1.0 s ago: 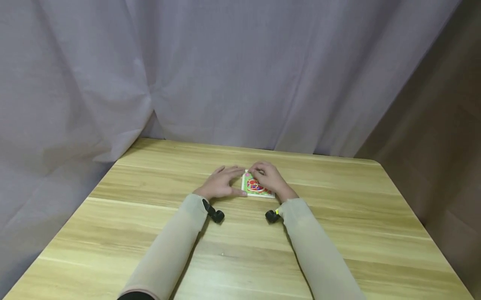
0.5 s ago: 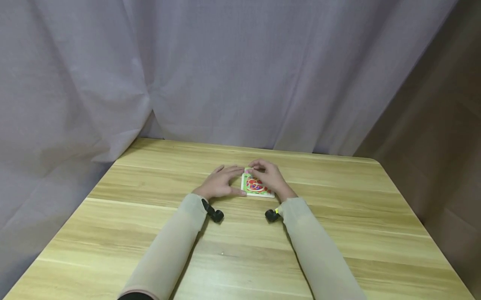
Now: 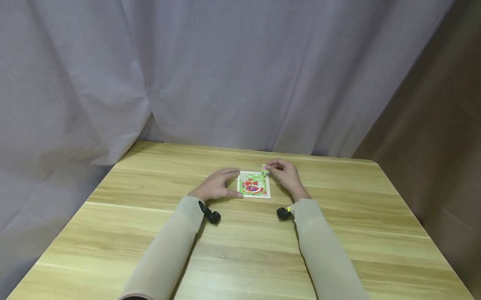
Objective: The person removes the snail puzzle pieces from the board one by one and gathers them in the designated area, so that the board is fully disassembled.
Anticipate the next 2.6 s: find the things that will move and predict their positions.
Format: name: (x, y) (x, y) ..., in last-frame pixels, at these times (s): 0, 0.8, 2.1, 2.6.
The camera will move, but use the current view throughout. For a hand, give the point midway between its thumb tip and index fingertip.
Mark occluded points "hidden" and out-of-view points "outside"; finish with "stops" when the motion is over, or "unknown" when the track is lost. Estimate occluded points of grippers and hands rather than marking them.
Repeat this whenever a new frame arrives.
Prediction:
pink and green corner puzzle piece: (265, 170) (277, 175) hidden hidden
right hand: (274, 165) (285, 171) (269, 170) (253, 175)

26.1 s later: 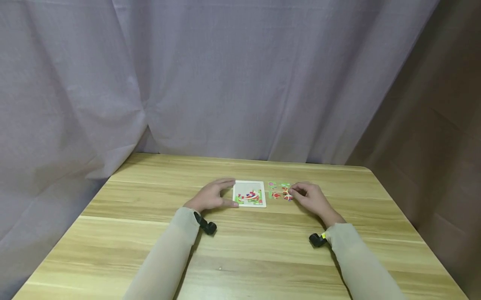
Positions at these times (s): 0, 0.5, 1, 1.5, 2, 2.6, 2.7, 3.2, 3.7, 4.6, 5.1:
red and white edge puzzle piece: (257, 193) (257, 193) (256, 194) (257, 194) (257, 192) (257, 191) (257, 191) (257, 190) (263, 190) (300, 193) (300, 196)
right hand: (296, 191) (288, 189) (264, 197) (266, 193) (266, 192) (267, 188) (268, 188) (268, 188) (274, 186) (309, 189) (310, 192)

